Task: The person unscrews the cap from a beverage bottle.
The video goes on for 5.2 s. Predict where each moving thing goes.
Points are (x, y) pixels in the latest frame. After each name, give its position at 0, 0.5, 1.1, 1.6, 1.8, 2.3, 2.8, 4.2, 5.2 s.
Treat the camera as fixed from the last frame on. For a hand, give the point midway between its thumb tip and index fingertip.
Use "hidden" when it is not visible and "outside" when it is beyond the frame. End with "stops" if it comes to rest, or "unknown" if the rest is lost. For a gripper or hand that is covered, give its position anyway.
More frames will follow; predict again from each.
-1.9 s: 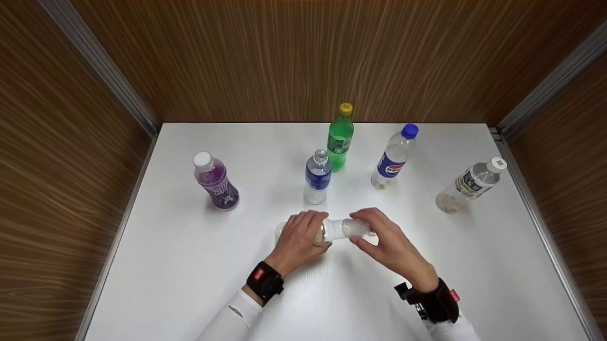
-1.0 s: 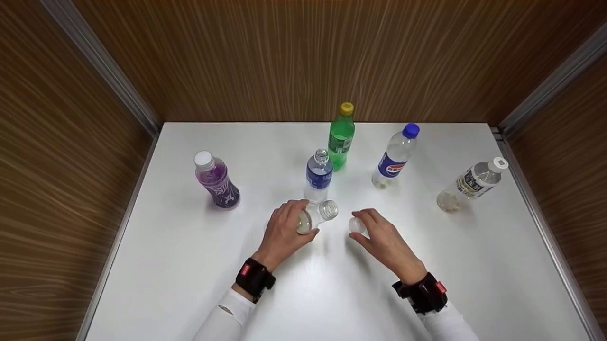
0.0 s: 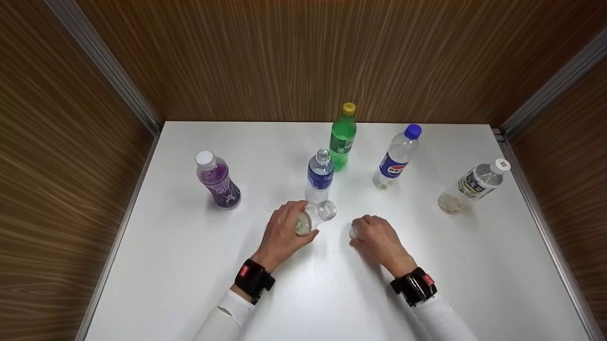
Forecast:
clear bottle with pale green label: (304, 221) (303, 220) (290, 205) (284, 180) (285, 176) stops
left hand: (317, 216) (315, 216) (306, 198) (293, 171) (295, 166) (297, 165) (290, 170) (251, 167) (220, 171)
right hand: (359, 231) (358, 231) (360, 221) (368, 221) (370, 222) (372, 221) stops

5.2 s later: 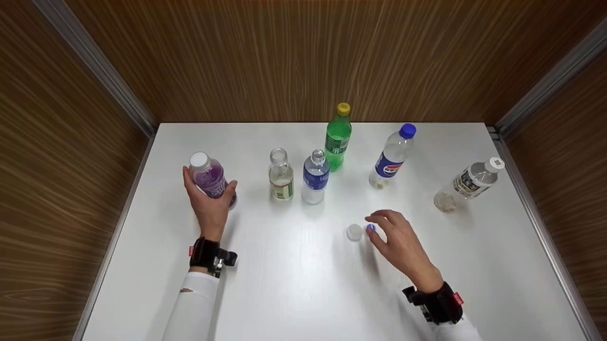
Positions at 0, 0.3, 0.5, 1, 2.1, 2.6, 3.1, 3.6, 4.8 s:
purple-labeled bottle: (212, 182) (212, 181) (211, 181) (210, 180) (268, 205) (303, 220) (310, 224) (312, 223) (327, 234)
white bottle cap: (199, 160) (199, 161) (199, 161) (197, 162) (282, 193) (339, 213) (351, 216) (354, 213) (362, 223)
left hand: (215, 173) (216, 174) (218, 174) (221, 175) (279, 200) (312, 218) (320, 220) (324, 218) (338, 235)
right hand: (372, 223) (371, 225) (372, 225) (373, 226) (365, 218) (359, 210) (356, 203) (356, 203) (362, 219)

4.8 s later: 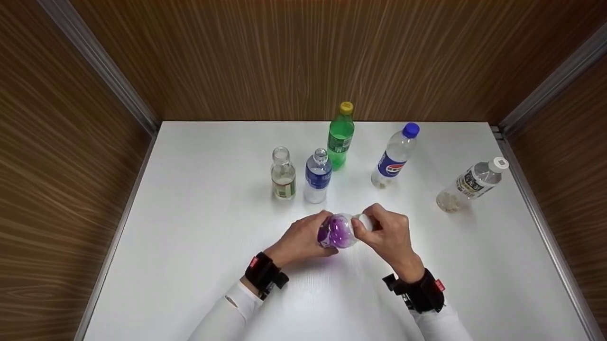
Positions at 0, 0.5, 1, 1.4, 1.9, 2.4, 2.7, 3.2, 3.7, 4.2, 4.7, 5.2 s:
purple-labeled bottle: (329, 233) (327, 236) (316, 223) (316, 223) (316, 224) (316, 224) (315, 223) (312, 222) (311, 222) (310, 222) (308, 221) (301, 218)
left hand: (340, 234) (339, 238) (327, 218) (327, 219) (329, 221) (329, 222) (326, 220) (323, 216) (323, 218) (322, 219) (320, 218) (310, 216)
right hand: (364, 218) (360, 218) (363, 207) (361, 209) (356, 209) (357, 211) (356, 209) (356, 209) (354, 213) stops

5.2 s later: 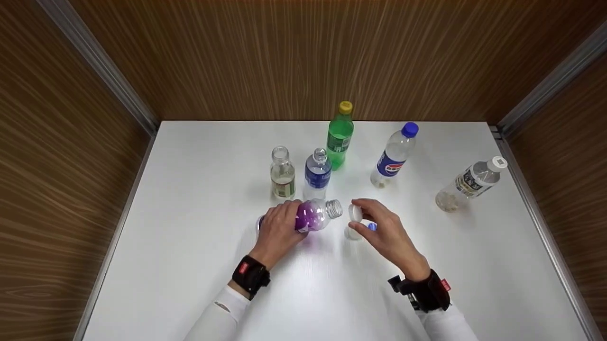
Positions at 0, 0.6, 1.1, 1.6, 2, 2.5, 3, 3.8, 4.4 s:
purple-labeled bottle: (301, 218) (296, 214) (294, 214) (292, 213) (291, 213) (292, 214) (289, 213) (246, 192) (236, 179)
white bottle cap: (356, 213) (346, 220) (339, 226) (335, 230) stops
left hand: (309, 215) (303, 212) (299, 211) (299, 210) (297, 211) (297, 211) (296, 209) (255, 189) (243, 175)
right hand: (356, 213) (348, 218) (343, 223) (338, 229) (338, 233) (337, 233) (336, 228) (370, 206) (376, 210)

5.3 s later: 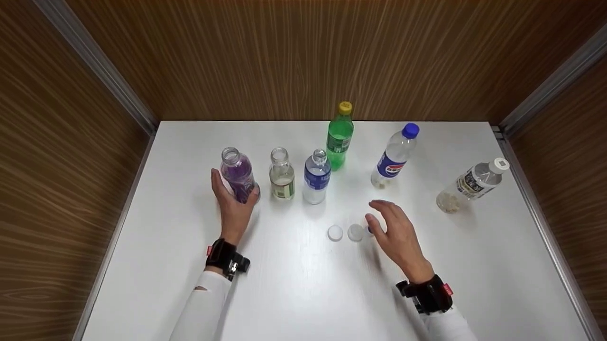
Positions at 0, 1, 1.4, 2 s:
left hand: (241, 177) (267, 197) (297, 209) (308, 213)
right hand: (373, 208) (362, 170) (359, 152) (353, 134)

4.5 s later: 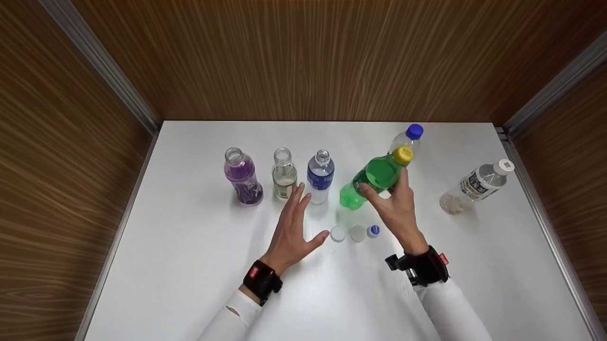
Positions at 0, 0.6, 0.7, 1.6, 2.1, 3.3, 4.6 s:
green soda bottle with yellow cap: (375, 179) (355, 194) (352, 196) (340, 209) (327, 214) (322, 221) (317, 218)
left hand: (324, 211) (345, 202) (346, 201) (348, 201) (341, 205) (338, 216) (332, 212)
right hand: (378, 172) (357, 188) (353, 190) (339, 203) (360, 193) stops

